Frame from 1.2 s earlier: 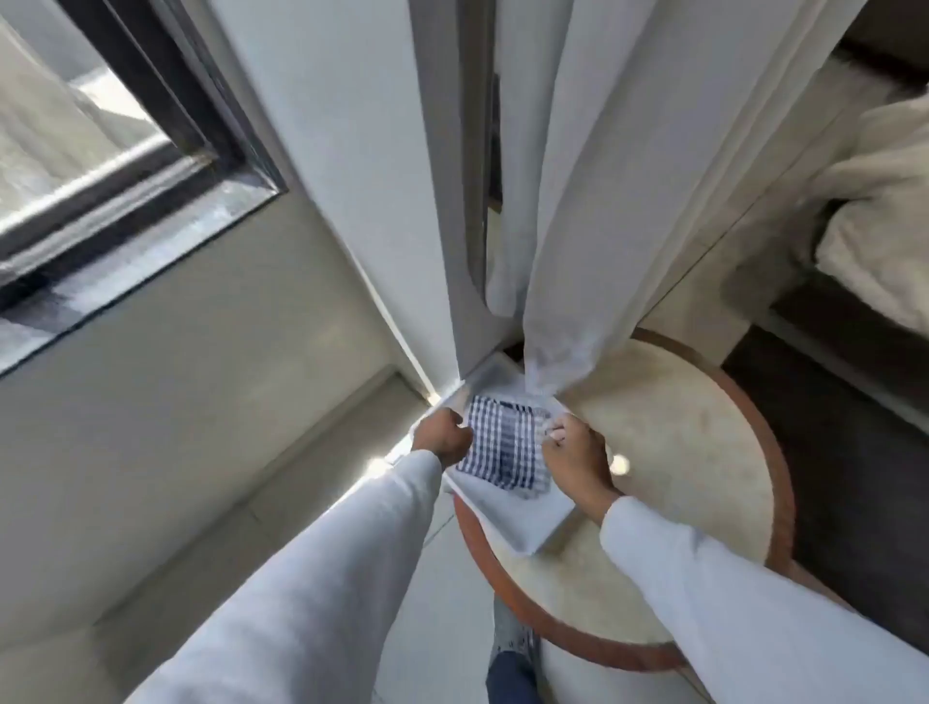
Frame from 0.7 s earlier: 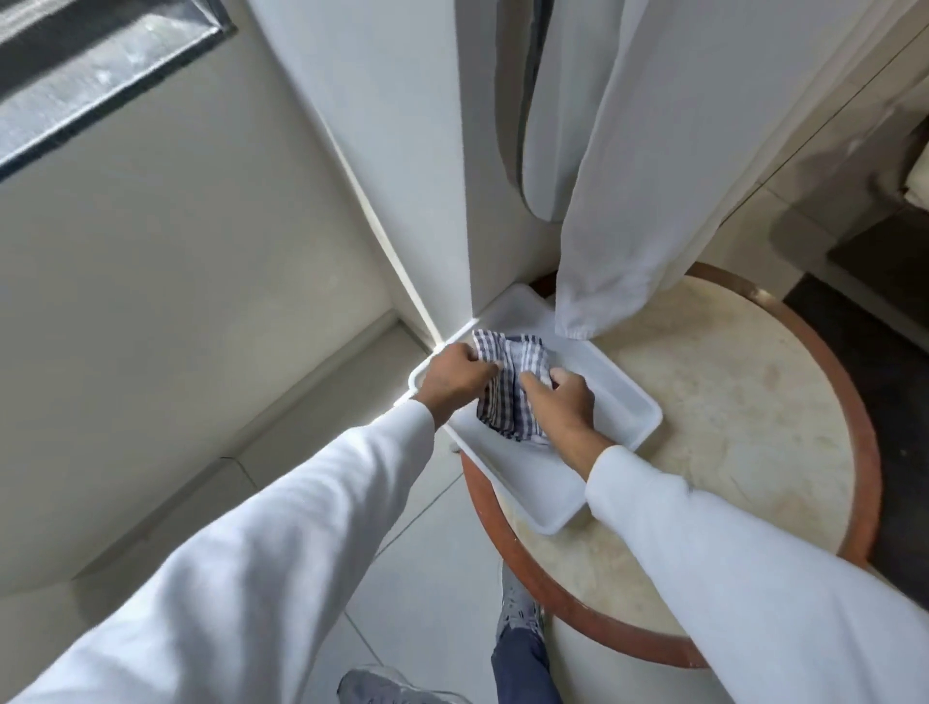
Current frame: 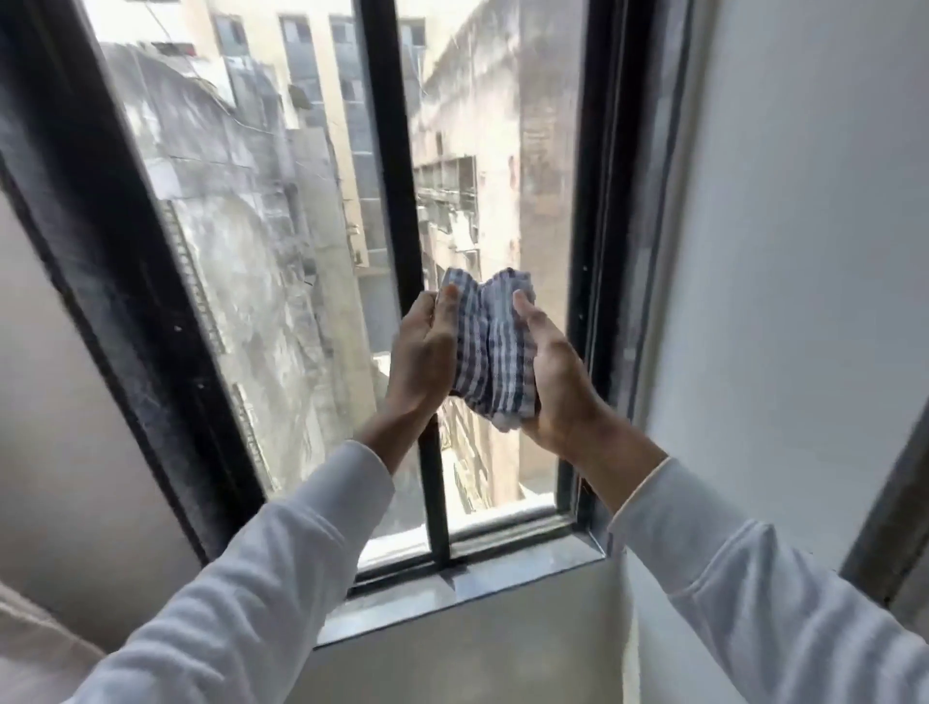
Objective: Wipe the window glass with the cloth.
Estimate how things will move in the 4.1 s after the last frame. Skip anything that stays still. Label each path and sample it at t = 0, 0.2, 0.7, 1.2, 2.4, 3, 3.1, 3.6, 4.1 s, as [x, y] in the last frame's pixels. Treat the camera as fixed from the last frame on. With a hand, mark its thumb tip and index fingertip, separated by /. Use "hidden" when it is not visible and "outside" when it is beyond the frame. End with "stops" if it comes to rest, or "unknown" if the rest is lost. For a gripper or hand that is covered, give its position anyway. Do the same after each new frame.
blue and white checked cloth: [488, 345] [386, 246] [260, 260] [335, 265] [316, 327] [457, 240] [527, 185] [493, 268] [466, 202]
left hand: [450, 285]/[465, 319] [292, 186]/[300, 204] [160, 211]/[110, 160] [162, 215]/[109, 162] [181, 209]/[111, 161] [422, 293]/[393, 197] stops
right hand: [517, 296]/[469, 306] [399, 208]/[387, 199] [252, 288]/[210, 253] [313, 300]/[297, 257] [335, 345]/[292, 333] [450, 263]/[428, 239] [507, 214]/[506, 180] [469, 296]/[468, 255] [457, 237]/[438, 203]

